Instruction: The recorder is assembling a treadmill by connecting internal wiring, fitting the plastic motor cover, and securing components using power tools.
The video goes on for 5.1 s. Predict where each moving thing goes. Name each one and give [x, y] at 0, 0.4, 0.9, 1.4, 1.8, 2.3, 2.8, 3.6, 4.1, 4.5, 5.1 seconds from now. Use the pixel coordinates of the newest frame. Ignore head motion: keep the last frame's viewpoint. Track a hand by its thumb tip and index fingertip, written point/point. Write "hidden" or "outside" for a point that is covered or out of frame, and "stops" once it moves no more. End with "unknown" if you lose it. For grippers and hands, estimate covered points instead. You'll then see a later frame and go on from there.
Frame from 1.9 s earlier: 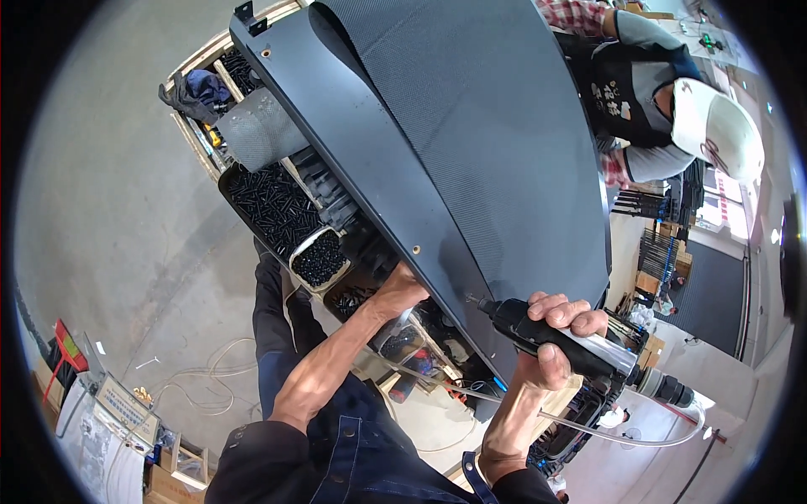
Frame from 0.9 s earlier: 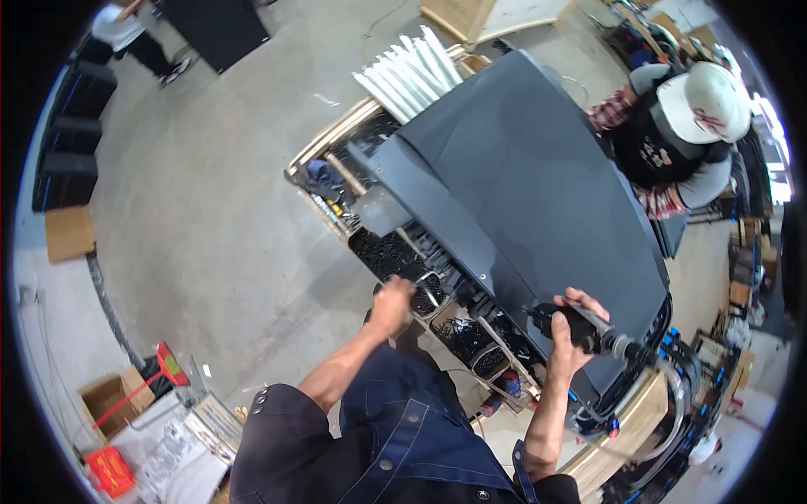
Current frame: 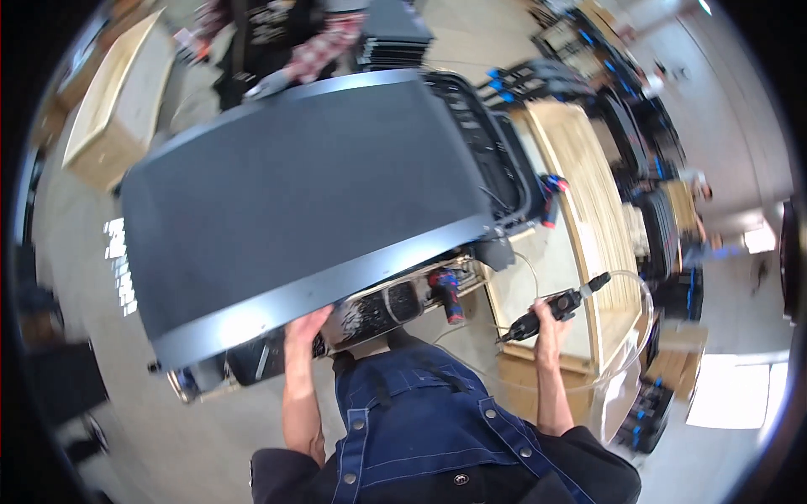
black pneumatic screwdriver: [549, 311] [558, 257] [526, 250] [521, 242] [521, 242] [521, 242] [521, 242] hidden hidden hidden hidden
orange pneumatic screwdriver: hidden [490, 259] [490, 259] [496, 264] [516, 273] [547, 288] [583, 317] [534, 312] [565, 276] [577, 220] [533, 188]
handful of small screws: hidden hidden hidden hidden hidden [359, 325] [359, 322] [416, 336] [460, 302] [492, 237] [478, 289]
left hand: [303, 289]/[313, 281] [341, 330]/[343, 337] [360, 371]/[362, 376] [352, 320]/[341, 316] [372, 328]/[354, 312] [360, 330]/[358, 319] [352, 320]/[360, 317] [406, 336]/[415, 330] [457, 295]/[464, 292] [485, 228]/[493, 232] [471, 273]/[483, 272]
right hand: [539, 300]/[543, 302] [546, 258]/[552, 256] [518, 251]/[520, 250] [485, 280]/[489, 274] [484, 269]/[487, 261] [548, 284]/[548, 280] [608, 304]/[595, 294] [529, 304]/[529, 270] [556, 272]/[559, 250] [555, 221]/[567, 200] [502, 209]/[498, 186]

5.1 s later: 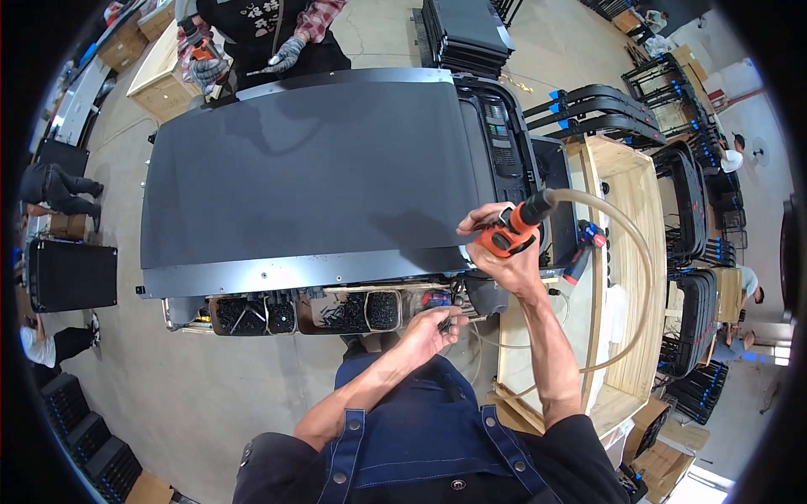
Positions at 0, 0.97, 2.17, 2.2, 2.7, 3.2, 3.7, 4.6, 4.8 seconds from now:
orange pneumatic screwdriver: [511, 232] [524, 244] [358, 272] [352, 268] [337, 260] [330, 263] [318, 307] [179, 274] [180, 275]
handful of small screws: [448, 324] [422, 307] [360, 288] [360, 289] [341, 338] [307, 321] [284, 318] [244, 294] [251, 318]
left hand: [446, 306]/[460, 308] [414, 306]/[426, 306] [352, 274]/[366, 283] [353, 279]/[368, 287] [338, 323]/[353, 324] [300, 314]/[310, 315] [271, 308]/[285, 310] [235, 286]/[250, 294] [243, 307]/[259, 316]
right hand: [471, 246]/[474, 219] [491, 252]/[497, 218] [330, 273]/[337, 241] [323, 274]/[327, 242] [311, 274]/[308, 252] [306, 273]/[307, 227] [305, 309]/[316, 265] [179, 288]/[166, 264] [181, 290]/[166, 271]

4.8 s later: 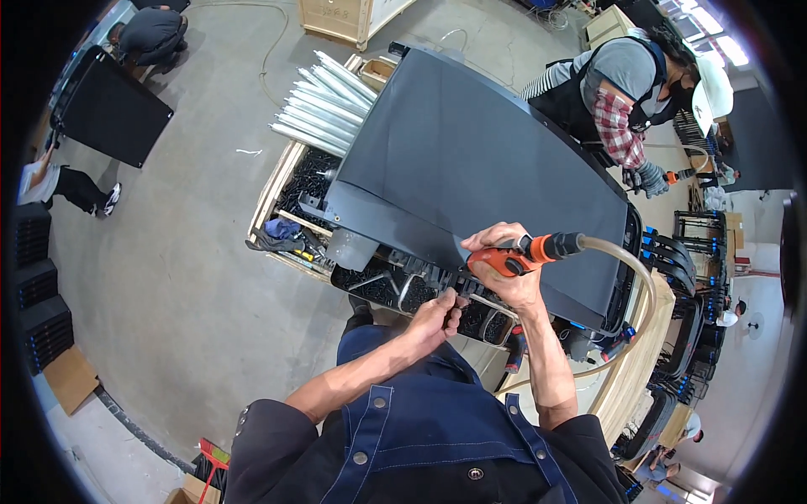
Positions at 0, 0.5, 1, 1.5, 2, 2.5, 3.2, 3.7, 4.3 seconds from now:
orange pneumatic screwdriver: [511, 257] [530, 262] [544, 283] [443, 229] [354, 196] [333, 190] [530, 320] [572, 386] [543, 334]
handful of small screws: [454, 302] [440, 298] [430, 288] [369, 234] [383, 255] [379, 263] [424, 304] hidden hidden
left hand: [452, 289]/[463, 304] [434, 292]/[445, 291] [418, 278]/[431, 277] [358, 230]/[373, 228] [368, 239]/[385, 247] [371, 255]/[387, 265] [419, 297]/[426, 299] [415, 300]/[415, 302] [437, 333]/[431, 332]
right hand: [473, 262]/[483, 238] [496, 264]/[513, 232] [538, 280]/[553, 248] [425, 226]/[451, 190] [324, 210]/[320, 180] [311, 213]/[304, 183] [506, 312]/[534, 301] [570, 378]/[574, 382] [542, 335]/[545, 333]

